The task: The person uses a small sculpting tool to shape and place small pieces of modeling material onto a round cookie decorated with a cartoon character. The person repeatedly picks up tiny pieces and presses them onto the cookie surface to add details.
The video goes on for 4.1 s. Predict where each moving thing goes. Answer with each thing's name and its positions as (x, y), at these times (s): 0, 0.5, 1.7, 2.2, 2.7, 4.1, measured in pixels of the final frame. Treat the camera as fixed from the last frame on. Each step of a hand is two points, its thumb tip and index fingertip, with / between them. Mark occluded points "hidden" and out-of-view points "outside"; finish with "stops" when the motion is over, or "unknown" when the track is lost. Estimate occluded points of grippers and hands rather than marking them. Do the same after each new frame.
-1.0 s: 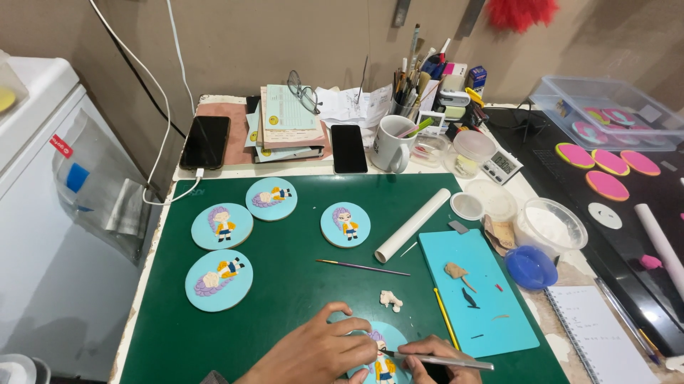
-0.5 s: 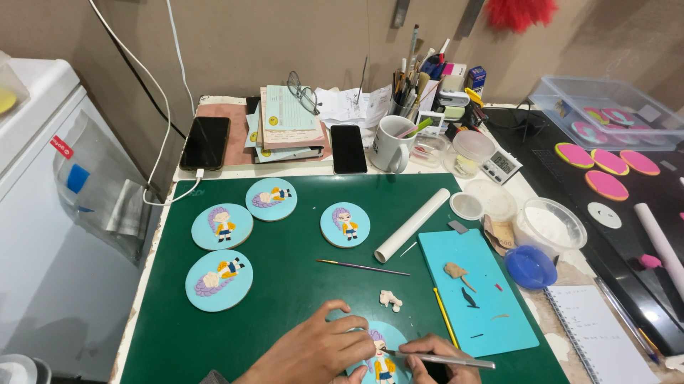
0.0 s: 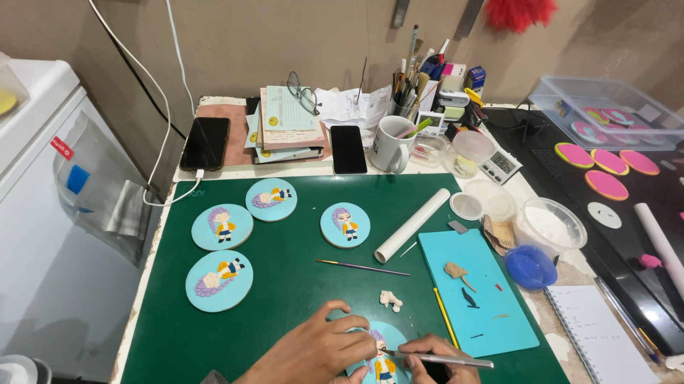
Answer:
left hand: (368, 368)/(367, 351) (369, 369)/(366, 354) (364, 353)/(363, 346) (365, 355)/(366, 344) (364, 354)/(366, 344) (367, 360)/(369, 346)

